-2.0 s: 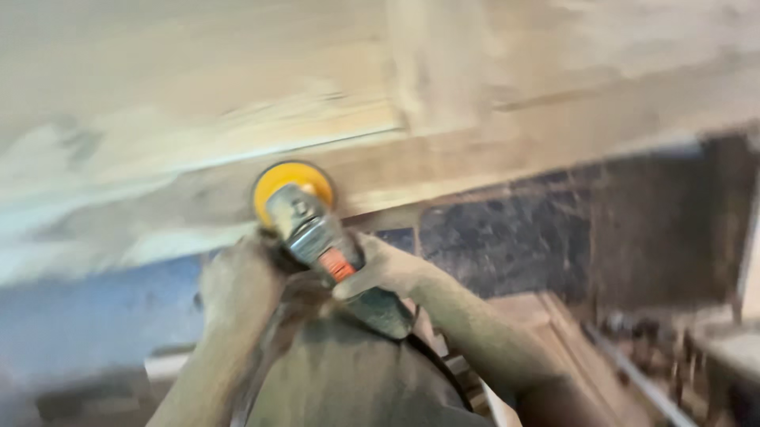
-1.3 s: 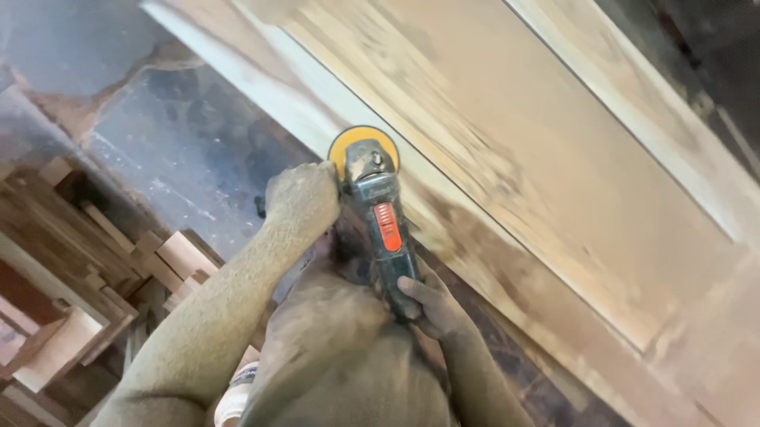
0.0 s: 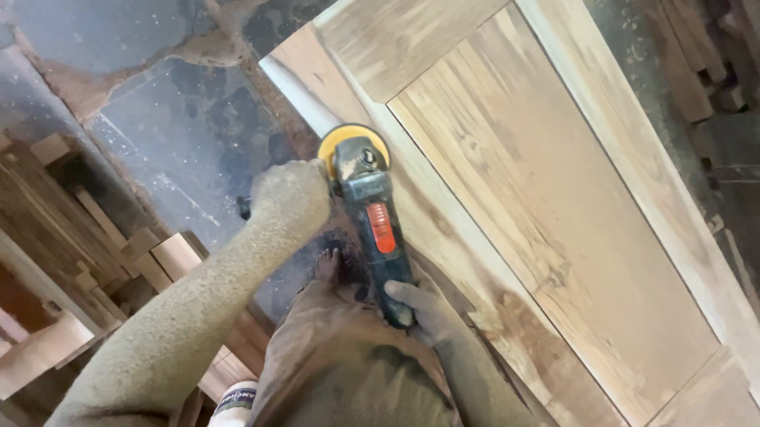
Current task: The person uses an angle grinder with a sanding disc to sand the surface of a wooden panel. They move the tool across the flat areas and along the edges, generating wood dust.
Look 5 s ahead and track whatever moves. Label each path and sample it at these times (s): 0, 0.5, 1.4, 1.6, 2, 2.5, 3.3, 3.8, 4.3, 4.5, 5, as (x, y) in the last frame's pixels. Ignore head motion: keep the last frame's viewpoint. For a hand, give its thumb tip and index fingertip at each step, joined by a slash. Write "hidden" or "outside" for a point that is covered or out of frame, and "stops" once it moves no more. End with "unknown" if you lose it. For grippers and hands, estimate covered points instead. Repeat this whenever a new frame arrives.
angle grinder with yellow sanding disc: (375, 218) (405, 277) (461, 331) (471, 345) (498, 384) (395, 249) (374, 192) (425, 255) (459, 299) (478, 312) (506, 340)
left hand: (314, 190)/(312, 185) (353, 246)/(351, 238) (418, 299)/(413, 293) (427, 314)/(423, 307) (457, 344)/(454, 335) (343, 220)/(339, 216) (325, 163)/(312, 161) (379, 224)/(371, 218) (418, 271)/(411, 260) (438, 282)/(431, 274) (467, 309)/(460, 301)
right hand: (390, 286)/(379, 270) (416, 345)/(405, 313) (474, 404)/(454, 363) (483, 419)/(464, 373) outside/(476, 412) (418, 320)/(400, 290) (401, 262)/(383, 239) (441, 330)/(425, 293) (473, 374)/(455, 333) (494, 386)/(470, 344) (526, 417)/(499, 370)

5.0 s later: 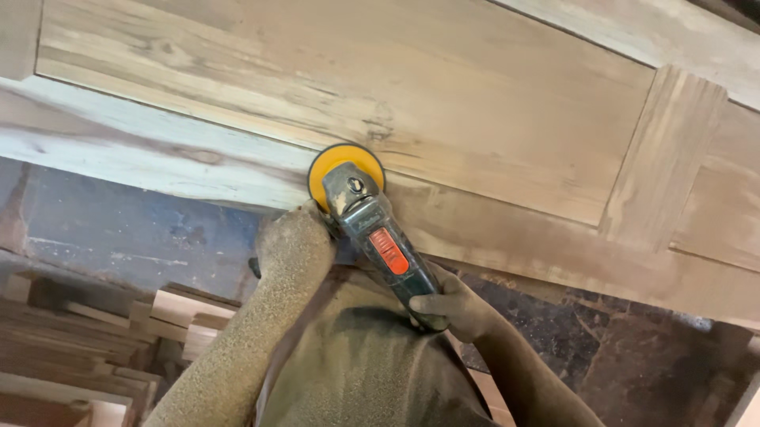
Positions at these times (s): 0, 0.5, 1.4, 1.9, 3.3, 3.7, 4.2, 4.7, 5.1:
angle grinder with yellow sanding disc: (378, 235) (432, 247) (477, 263) (506, 277) (369, 214) (167, 187) (43, 132) (190, 174) (244, 193)
left hand: (319, 227)/(314, 223) (371, 235)/(365, 231) (419, 240)/(413, 238) (454, 250)/(447, 245) (303, 205)/(298, 199) (92, 185)/(92, 192) outside (127, 169)/(122, 167) (190, 183)/(179, 182)
right hand: (413, 305)/(396, 268) (466, 313)/(450, 290) (507, 331)/(484, 304) (528, 344)/(504, 318) (402, 269)/(382, 255) (217, 231)/(221, 228) (88, 176)/(107, 187) (219, 230)/(225, 215) (267, 252)/(273, 228)

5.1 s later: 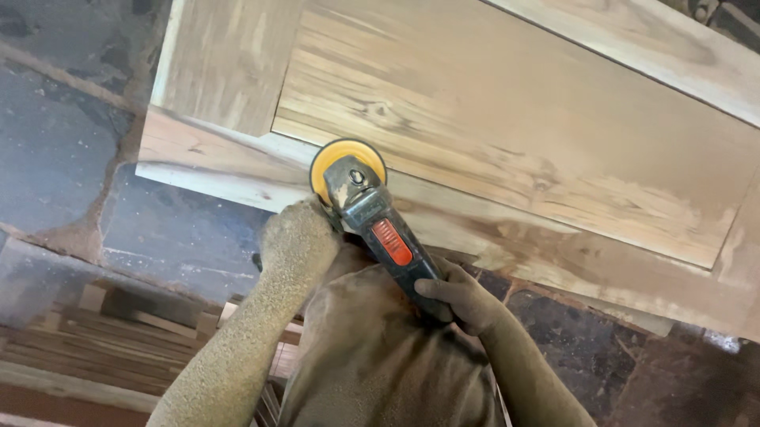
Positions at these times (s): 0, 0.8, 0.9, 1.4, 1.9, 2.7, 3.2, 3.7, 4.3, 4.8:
angle grinder with yellow sanding disc: (381, 229) (447, 254) (456, 258) (510, 268) (545, 275) (578, 287) (598, 293) (619, 306) (652, 327) (617, 300)
left hand: (332, 221)/(318, 219) (402, 245)/(389, 242) (411, 247)/(399, 242) (466, 259)/(454, 252) (494, 259)/(484, 253) (531, 266)/(522, 259) (551, 266)/(544, 261) (578, 272)/(571, 267) (629, 278)/(618, 276) (613, 257)/(598, 251)
right hand: (420, 285)/(401, 259) (489, 313)/(465, 295) (498, 317)/(474, 298) (552, 324)/(520, 301) (588, 331)/(548, 307) (614, 342)/(574, 320) (629, 350)/(593, 334) (638, 363)/(602, 338) (647, 376)/(613, 357) (615, 351)/(584, 332)

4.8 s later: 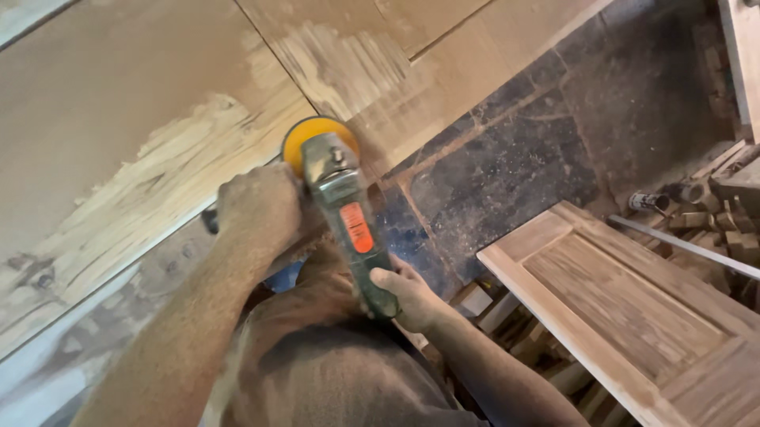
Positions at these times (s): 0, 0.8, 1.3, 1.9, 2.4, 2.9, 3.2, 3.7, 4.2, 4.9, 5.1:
angle grinder with yellow sanding disc: (350, 216) (361, 227) (432, 197) (382, 215) (339, 232) (316, 239) (308, 238) (292, 240) (261, 247) (215, 281) (155, 318)
left hand: (294, 189)/(287, 191) (314, 189)/(306, 194) (388, 168)/(382, 154) (341, 166)/(331, 163) (299, 195)/(285, 193) (282, 213)/(260, 204) (270, 205)/(250, 202) (249, 211)/(230, 208) (208, 229)/(194, 226) (138, 291)/(138, 286) (79, 342)/(80, 331)
right hand: (378, 272)/(360, 265) (380, 286)/(363, 271) (441, 250)/(419, 244) (394, 272)/(368, 258) (354, 288)/(338, 274) (338, 300)/(318, 290) (333, 300)/(313, 289) (317, 299)/(298, 288) (296, 304)/(279, 297) (262, 321)/(252, 317) (211, 350)/(207, 345)

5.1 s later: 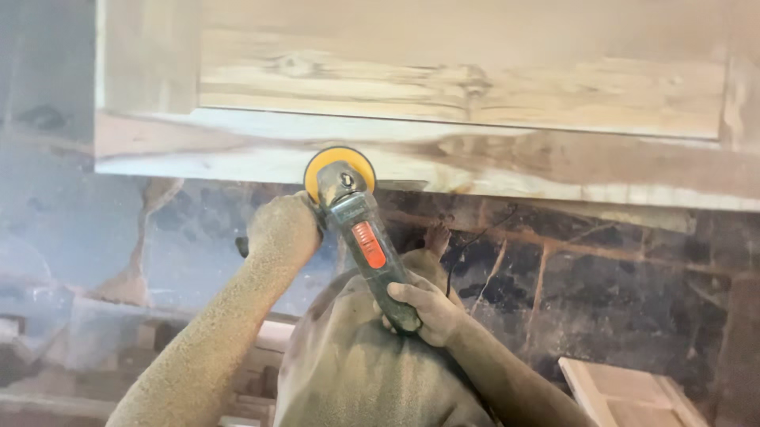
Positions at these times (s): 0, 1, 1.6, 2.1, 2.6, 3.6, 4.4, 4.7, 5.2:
angle grinder with yellow sanding disc: (362, 235) (55, 246) (84, 205) (217, 217) (97, 212) (184, 228) (312, 222) (338, 224) (420, 218)
left hand: (309, 219)/(309, 212) (5, 256)/(12, 258) (39, 225)/(40, 229) (153, 243)/(161, 241) (69, 240)/(76, 238) (141, 244)/(143, 244) (270, 231)/(264, 240) (299, 237)/(288, 241) (363, 226)/(353, 225)
right hand: (393, 286)/(377, 280) (70, 271)/(94, 278) (110, 227)/(138, 240) (264, 245)/(272, 259) (132, 227)/(157, 241) (218, 258)/(232, 262) (359, 257)/(360, 253) (389, 263)/(385, 258) (465, 273)/(452, 269)

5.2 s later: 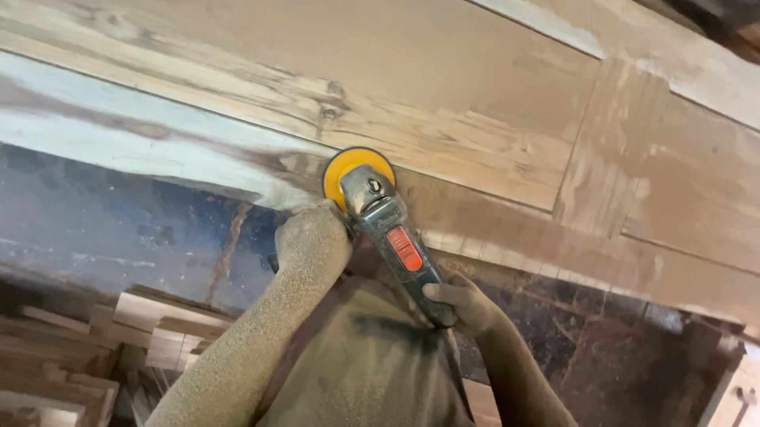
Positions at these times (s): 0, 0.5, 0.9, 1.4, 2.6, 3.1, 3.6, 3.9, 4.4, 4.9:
angle grinder with yellow sanding disc: (395, 235) (413, 241) (425, 242) (432, 246) (449, 256) (452, 262) (461, 267) (472, 272) (516, 276) (571, 277)
left hand: (340, 228)/(328, 224) (353, 229)/(347, 223) (366, 235)/(360, 227) (377, 235)/(369, 230) (392, 242)/(388, 235) (399, 247)/(391, 239) (403, 251)/(400, 243) (418, 255)/(413, 246) (463, 251)/(462, 244) (526, 239)/(523, 236)
right hand: (428, 291)/(409, 283) (444, 295)/(424, 290) (460, 296)/(440, 291) (472, 299)/(448, 290) (479, 313)/(456, 292) (480, 317)/(460, 300) (488, 325)/(467, 310) (497, 330)/(475, 310) (530, 334)/(504, 315) (580, 331)/(546, 320)

